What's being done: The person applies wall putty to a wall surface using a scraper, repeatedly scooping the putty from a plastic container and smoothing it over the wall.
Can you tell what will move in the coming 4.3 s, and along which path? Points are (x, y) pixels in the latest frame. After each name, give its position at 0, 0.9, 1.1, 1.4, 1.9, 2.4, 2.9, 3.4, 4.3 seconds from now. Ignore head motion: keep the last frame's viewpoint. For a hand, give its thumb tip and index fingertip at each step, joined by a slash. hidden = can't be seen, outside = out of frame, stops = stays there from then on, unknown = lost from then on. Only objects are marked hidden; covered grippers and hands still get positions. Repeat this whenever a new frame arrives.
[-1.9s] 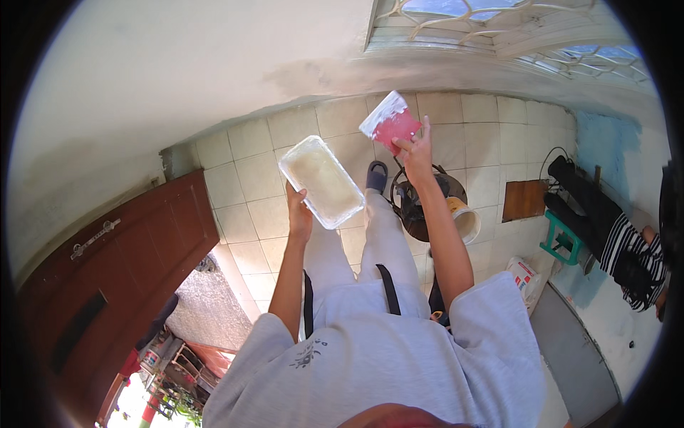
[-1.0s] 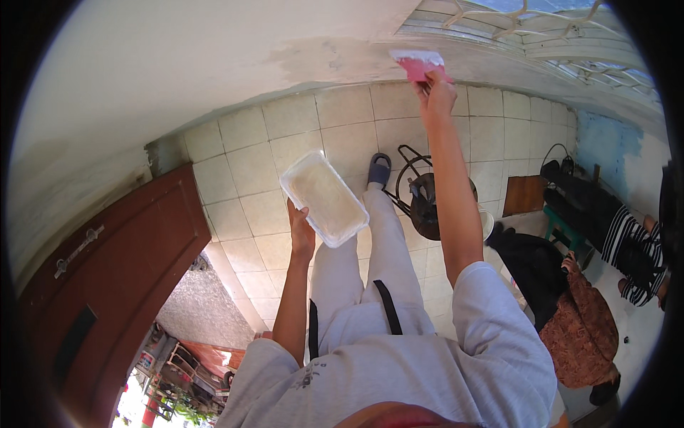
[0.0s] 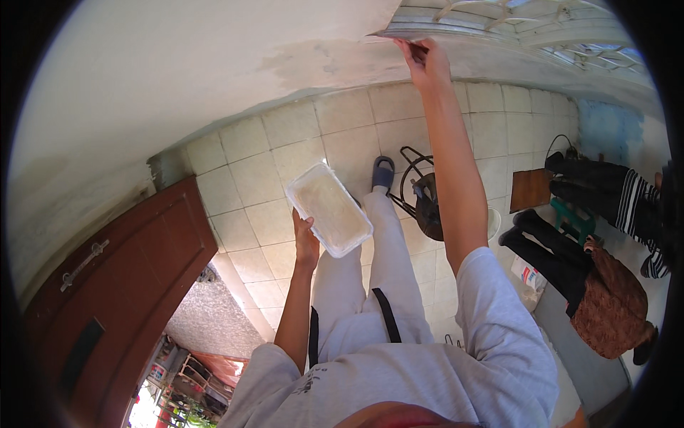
red putty scraper: (398, 37) (431, 70) (400, 54) (359, 66) (411, 52) (342, 59) (394, 40) (400, 55) (420, 58)
right hand: (419, 40)/(411, 40) (433, 72)/(428, 72) (402, 52)/(392, 51) (363, 62)/(364, 59) (422, 51)/(413, 51) (345, 58)/(341, 62) (410, 43)/(399, 41) (403, 52)/(395, 57) (435, 60)/(425, 56)

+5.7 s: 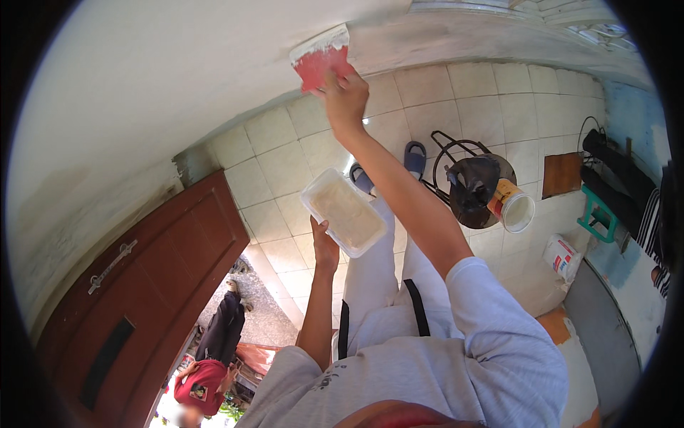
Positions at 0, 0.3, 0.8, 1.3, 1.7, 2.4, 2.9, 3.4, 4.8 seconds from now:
red putty scraper: (322, 60) (369, 60) (417, 73) (492, 343) (419, 281) (394, 292) (385, 294) (390, 254) (331, 267)
clear plastic putty container: (344, 213) (346, 209) (334, 209) (334, 248) (426, 284) (409, 279) (410, 269) (410, 258) (325, 262)
left hand: (326, 221)/(322, 204) (330, 220)/(324, 202) (312, 227)/(303, 200) (311, 304)/(264, 200) (408, 350)/(316, 239) (392, 344)/(314, 242) unknown
right hand: (328, 70)/(324, 70) (381, 58)/(376, 57) (455, 89)/(446, 83) (525, 361)/(534, 322) (444, 305)/(452, 287) (419, 312)/(419, 288) (426, 314)/(421, 291) (406, 287)/(399, 247) (331, 299)/(337, 254)

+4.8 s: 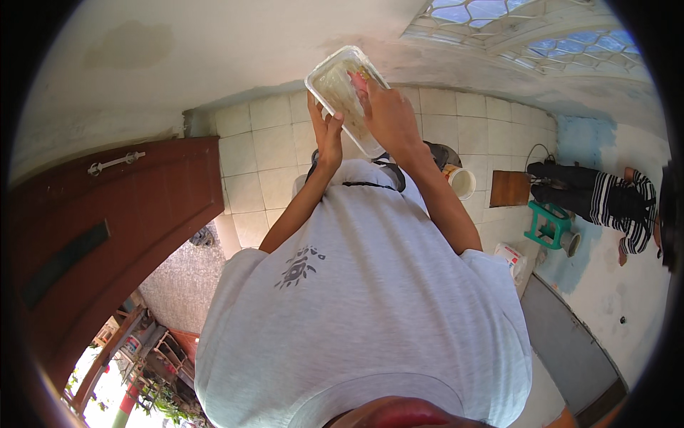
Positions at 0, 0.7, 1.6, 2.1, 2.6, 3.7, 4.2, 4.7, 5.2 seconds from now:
red putty scraper: (359, 86) (391, 98) (352, 93) (381, 98) (397, 124) (407, 133) (393, 109) (399, 87) (386, 87)
clear plastic putty container: (349, 100) (354, 98) (370, 101) (349, 96) (349, 119) (339, 141) (334, 157) (330, 153) (326, 150)
left hand: (342, 113)/(313, 87) (337, 104)/(317, 82) (355, 110)/(323, 82) (333, 104)/(312, 81) (325, 117)/(321, 104) (318, 136)/(333, 137) (322, 152)/(327, 154) (317, 146)/(319, 148) (316, 144)/(317, 145)
right hand: (358, 95)/(359, 89) (404, 105)/(411, 102) (358, 99)/(362, 93) (392, 103)/(397, 103) (412, 132)/(409, 123) (413, 137)/(404, 133) (399, 113)/(399, 111) (399, 84)/(397, 83) (389, 85)/(385, 86)

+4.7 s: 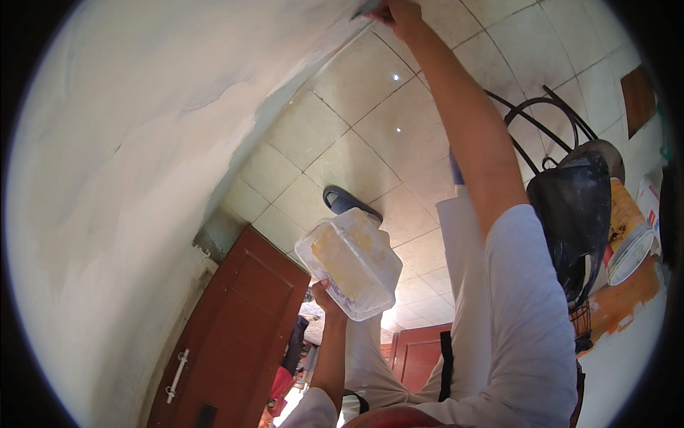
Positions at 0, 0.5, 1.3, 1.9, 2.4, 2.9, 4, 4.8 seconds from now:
red putty scraper: (372, 11) (349, 35) (363, 12) (312, 64) (358, 14) (315, 51) (315, 50) (319, 84)
clear plastic putty container: (349, 263) (339, 268) (333, 272) (329, 271) (327, 274) (323, 271) stops
left hand: (319, 285)/(328, 263) (312, 288)/(322, 266) (306, 292)/(315, 268) (302, 291)/(311, 267) (301, 293)/(310, 269) (299, 289)/(307, 268) (297, 287)/(305, 264) (300, 283)/(309, 260)
right hand: (366, 6)/(361, 7) (350, 26)/(346, 34) (379, 3)/(375, 4) (325, 61)/(320, 62) (377, 3)/(370, 0) (312, 52)/(313, 54) (309, 54)/(311, 49) (331, 86)/(328, 91)

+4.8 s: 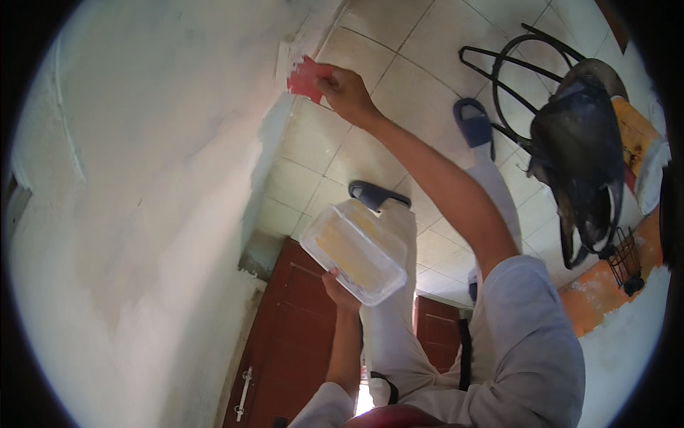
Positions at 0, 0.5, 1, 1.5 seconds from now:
red putty scraper: (306, 78) (401, 231) (382, 275) (373, 291)
clear plastic putty container: (355, 253) (351, 230) (392, 295) (391, 280)
left hand: (332, 270)/(340, 247) (344, 267)/(301, 218) (393, 349)/(312, 267) (386, 328)/(323, 259)
right hand: (317, 77)/(318, 82) (435, 247)/(434, 221) (414, 292)/(399, 272) (405, 308)/(396, 293)

